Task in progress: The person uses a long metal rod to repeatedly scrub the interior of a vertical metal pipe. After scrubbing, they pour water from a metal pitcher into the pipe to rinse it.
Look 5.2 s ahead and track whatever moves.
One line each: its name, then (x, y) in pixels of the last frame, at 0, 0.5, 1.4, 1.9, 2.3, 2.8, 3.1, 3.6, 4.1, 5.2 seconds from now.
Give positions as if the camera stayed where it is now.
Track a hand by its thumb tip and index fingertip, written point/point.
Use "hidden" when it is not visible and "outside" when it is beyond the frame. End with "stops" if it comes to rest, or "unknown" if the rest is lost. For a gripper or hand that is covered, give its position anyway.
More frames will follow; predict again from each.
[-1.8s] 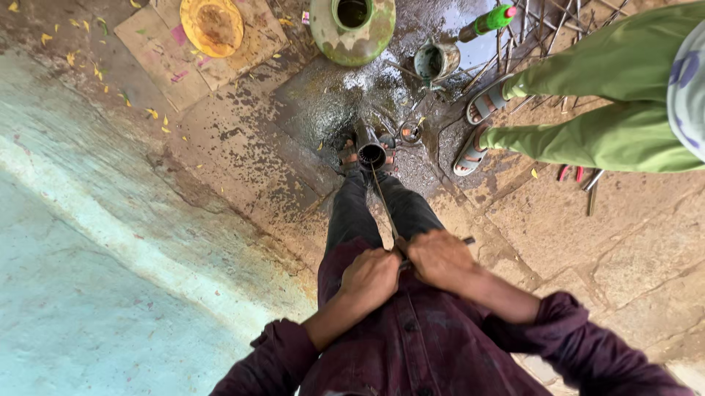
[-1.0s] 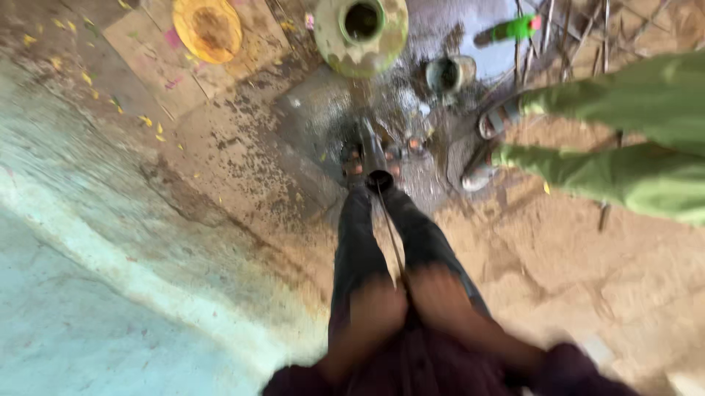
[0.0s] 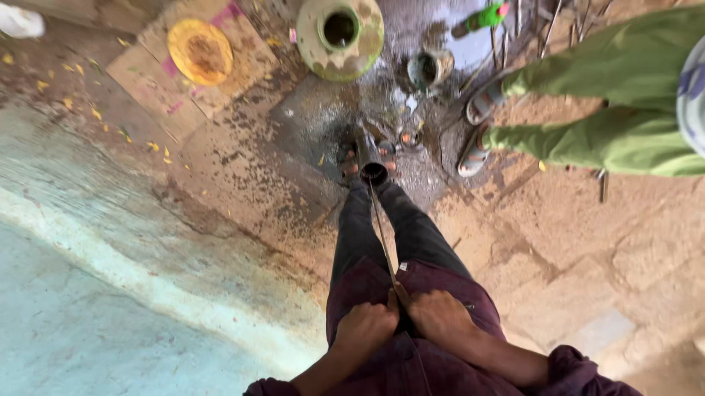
long metal rod with T-handle: (386, 247) (388, 243) (388, 233) (389, 236) (386, 246) (382, 240) (381, 246) (379, 235) (384, 248) (383, 244)
left hand: (387, 310)/(389, 290) (390, 312)/(392, 293) (384, 259)/(384, 253) (398, 288)/(394, 276) (396, 310)/(395, 303) (384, 280)/(383, 278) (385, 294)/(384, 283) (381, 273)/(378, 269) (386, 315)/(384, 312) (378, 302)/(377, 301)
right hand: (418, 305)/(400, 280) (421, 307)/(404, 280) (403, 252)/(399, 245) (409, 268)/(407, 261) (423, 292)/(423, 290) (397, 268)/(397, 260) (405, 289)/(396, 272) (404, 273)/(393, 254) (415, 304)/(402, 285) (408, 298)/(396, 277)

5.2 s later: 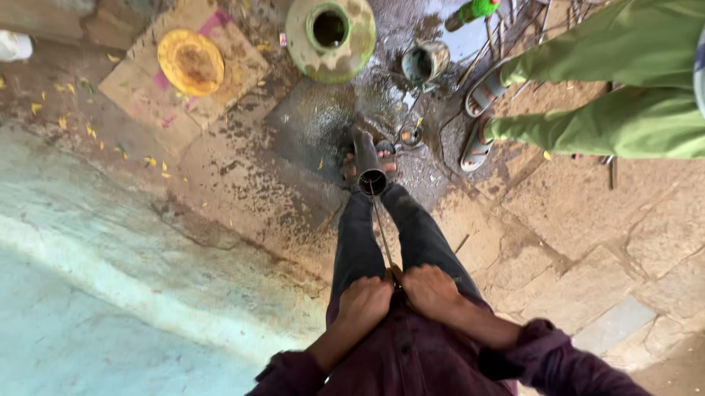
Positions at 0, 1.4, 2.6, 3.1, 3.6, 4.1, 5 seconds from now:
long metal rod with T-handle: (384, 240) (386, 246) (378, 220) (391, 240) (392, 240) (388, 238) (369, 200)
left hand: (383, 297)/(382, 298) (387, 307)/(385, 309) (381, 238)/(379, 235) (407, 291)/(403, 288) (409, 295)/(408, 296) (402, 304)/(402, 298) (381, 238)/(379, 238)
right hand: (412, 292)/(400, 272) (416, 306)/(404, 282) (390, 228)/(392, 226) (425, 262)/(422, 260) (430, 279)/(413, 262) (434, 292)/(428, 277) (392, 234)/(391, 227)

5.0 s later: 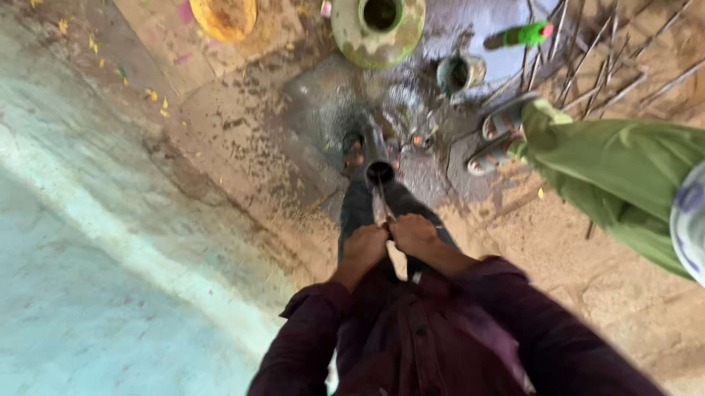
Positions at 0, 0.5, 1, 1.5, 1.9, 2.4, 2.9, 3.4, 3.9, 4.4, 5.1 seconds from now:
long metal rod with T-handle: (384, 207) (396, 239) (384, 217) (397, 244) (396, 230) (396, 238) (390, 238) (392, 269) (390, 234) (390, 244) (389, 237)
left hand: (386, 248)/(384, 247) (395, 323)/(404, 292) (384, 256)/(383, 254) (396, 310)/(399, 295) (392, 294)/(392, 282) (393, 288)/(391, 288) (392, 316)/(393, 300) (394, 272)/(388, 269) (395, 289)/(392, 281) (396, 310)/(390, 314) (385, 275)/(383, 272)
right hand: (399, 246)/(398, 239) (429, 313)/(412, 285) (403, 252)/(400, 244) (425, 299)/(412, 275) (417, 292)/(411, 268) (413, 296)/(404, 271) (421, 311)/(405, 286) (405, 240)/(403, 231) (416, 277)/(415, 275) (421, 308)/(405, 287) (407, 276)/(404, 262)

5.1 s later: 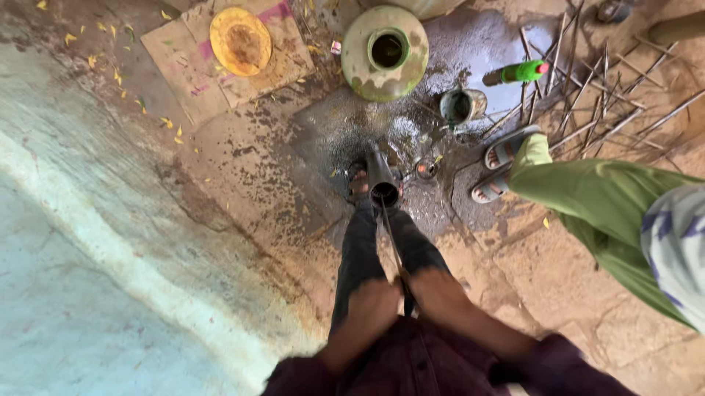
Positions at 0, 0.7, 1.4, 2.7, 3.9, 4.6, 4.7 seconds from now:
long metal rod with T-handle: (395, 249) (401, 252) (404, 251) (392, 233) (399, 225) (398, 266) (399, 251)
left hand: (392, 287)/(390, 284) (402, 322)/(403, 307) (400, 319)/(397, 319) (401, 284)/(393, 283) (395, 290)/(391, 288) (399, 325)/(392, 330) (399, 326)/(394, 331)
right hand: (414, 287)/(411, 274) (433, 311)/(421, 295) (430, 320)/(413, 289) (408, 277)/(408, 272) (413, 301)/(409, 278) (422, 320)/(408, 294) (425, 325)/(413, 295)

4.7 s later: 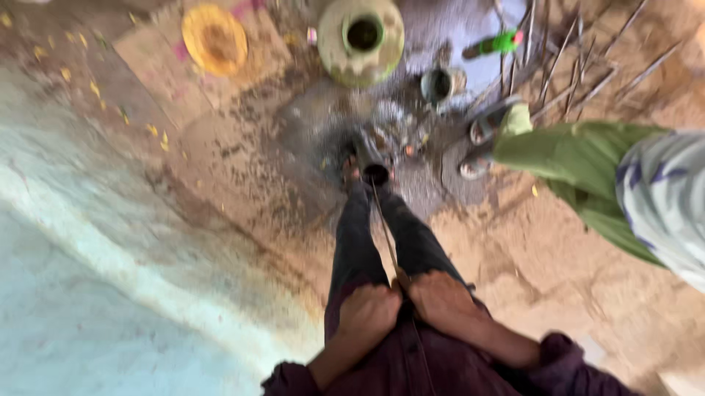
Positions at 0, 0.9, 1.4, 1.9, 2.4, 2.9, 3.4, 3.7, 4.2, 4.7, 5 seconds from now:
long metal rod with T-handle: (387, 236) (381, 248) (379, 222) (395, 242) (399, 235) (386, 203) (395, 248) (388, 222) (406, 233) (412, 242) (412, 238)
left hand: (392, 308)/(388, 313) (391, 318)/(388, 310) (376, 266)/(375, 268) (400, 304)/(399, 302) (402, 303)/(400, 298) (385, 229)/(380, 229) (391, 323)/(394, 305) (383, 242)/(384, 243) (407, 283)/(401, 289) (403, 292)/(404, 287) (404, 299)/(407, 286)
right hand: (417, 305)/(404, 277) (414, 313)/(400, 282) (399, 262)/(394, 254) (427, 297)/(410, 272) (428, 298)/(411, 272) (394, 247)/(395, 237) (425, 319)/(419, 305) (392, 241)/(395, 241) (435, 281)/(421, 260) (429, 286)/(426, 279) (436, 295)/(420, 275)

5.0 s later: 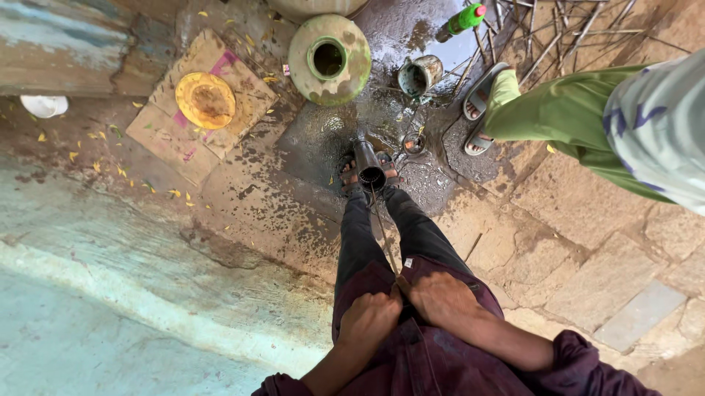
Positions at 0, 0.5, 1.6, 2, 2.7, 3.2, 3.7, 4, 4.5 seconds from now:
long metal rod with T-handle: (387, 242) (388, 239) (385, 234) (380, 212) (391, 240) (385, 220) (380, 233) (374, 238) (380, 241)
left hand: (389, 303)/(392, 290) (389, 305)/(388, 302) (388, 296)/(382, 300) (383, 249)/(383, 250) (398, 309)/(396, 307) (392, 251)/(389, 249) (398, 282)/(391, 281) (396, 306)/(394, 308) (396, 290)/(391, 288)
right hand: (419, 292)/(403, 276) (420, 296)/(405, 276) (412, 291)/(410, 282) (390, 253)/(395, 249) (425, 302)/(413, 281) (403, 242)/(401, 238) (403, 270)/(408, 267) (413, 289)/(411, 280) (404, 277)/(398, 259)

